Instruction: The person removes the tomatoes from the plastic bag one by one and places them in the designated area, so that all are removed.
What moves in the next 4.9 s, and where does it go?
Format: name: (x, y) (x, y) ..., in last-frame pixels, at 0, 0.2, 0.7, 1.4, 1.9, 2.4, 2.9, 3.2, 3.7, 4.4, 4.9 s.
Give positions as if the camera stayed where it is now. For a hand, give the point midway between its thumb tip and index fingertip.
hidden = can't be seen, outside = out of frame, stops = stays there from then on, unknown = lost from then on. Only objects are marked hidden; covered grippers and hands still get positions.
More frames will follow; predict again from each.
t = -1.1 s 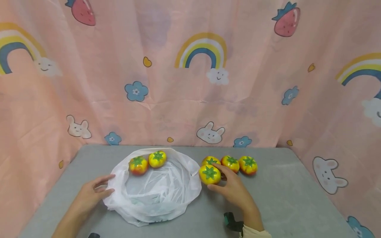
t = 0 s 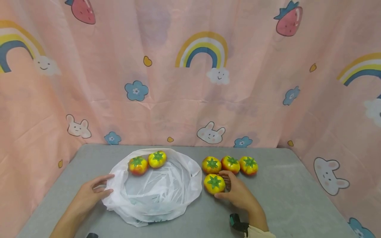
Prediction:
yellow-red tomato: (157, 159) (157, 159) (157, 159) (157, 159) (157, 159) (157, 159) (157, 159) (157, 159) (157, 159) (155, 161) (154, 167)
right hand: (221, 183) (221, 182) (222, 180) (222, 180) (223, 180) (223, 178) (200, 163) (180, 159) (168, 160) (163, 160) (162, 165)

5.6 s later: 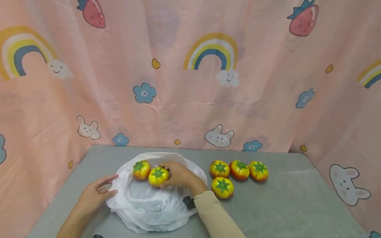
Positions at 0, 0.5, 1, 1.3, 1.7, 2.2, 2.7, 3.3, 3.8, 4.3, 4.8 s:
yellow-red tomato: (158, 177) (159, 178) (158, 175) (160, 175) (162, 171) (164, 169) (167, 170) (175, 174) (187, 184) (197, 185) (204, 181)
right hand: (165, 176) (163, 177) (164, 175) (165, 174) (166, 171) (168, 168) (171, 168) (179, 172) (190, 180) (200, 183) (208, 179)

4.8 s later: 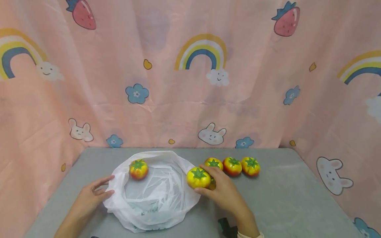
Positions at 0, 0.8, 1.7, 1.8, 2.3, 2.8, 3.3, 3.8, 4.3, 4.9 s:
yellow-red tomato: (198, 178) (209, 176) (225, 172) (228, 172) (238, 175) (240, 179) (238, 182) (239, 183) stops
right hand: (202, 176) (212, 173) (229, 168) (231, 168) (240, 171) (243, 176) (243, 179) (242, 181) stops

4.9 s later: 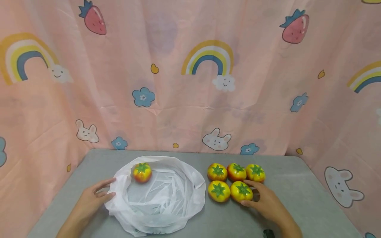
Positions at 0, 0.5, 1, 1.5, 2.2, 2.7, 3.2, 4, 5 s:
yellow-red tomato: (142, 173) (142, 173) (142, 173) (142, 173) (142, 173) (143, 173) (138, 176) (135, 189) (152, 176)
right hand: (245, 190) (245, 190) (249, 188) (208, 170) (162, 171) (152, 174) (146, 177) (143, 187) (157, 174)

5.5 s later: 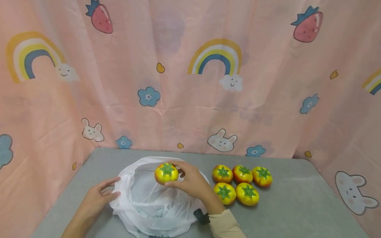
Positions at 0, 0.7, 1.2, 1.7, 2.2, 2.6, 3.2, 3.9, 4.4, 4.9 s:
yellow-red tomato: (166, 174) (175, 173) (183, 174) (195, 171) (205, 171) (214, 172) (233, 175) (256, 181) (265, 184) (270, 187)
right hand: (172, 172) (180, 170) (188, 171) (200, 169) (210, 169) (219, 169) (238, 171) (260, 178) (268, 181) (273, 183)

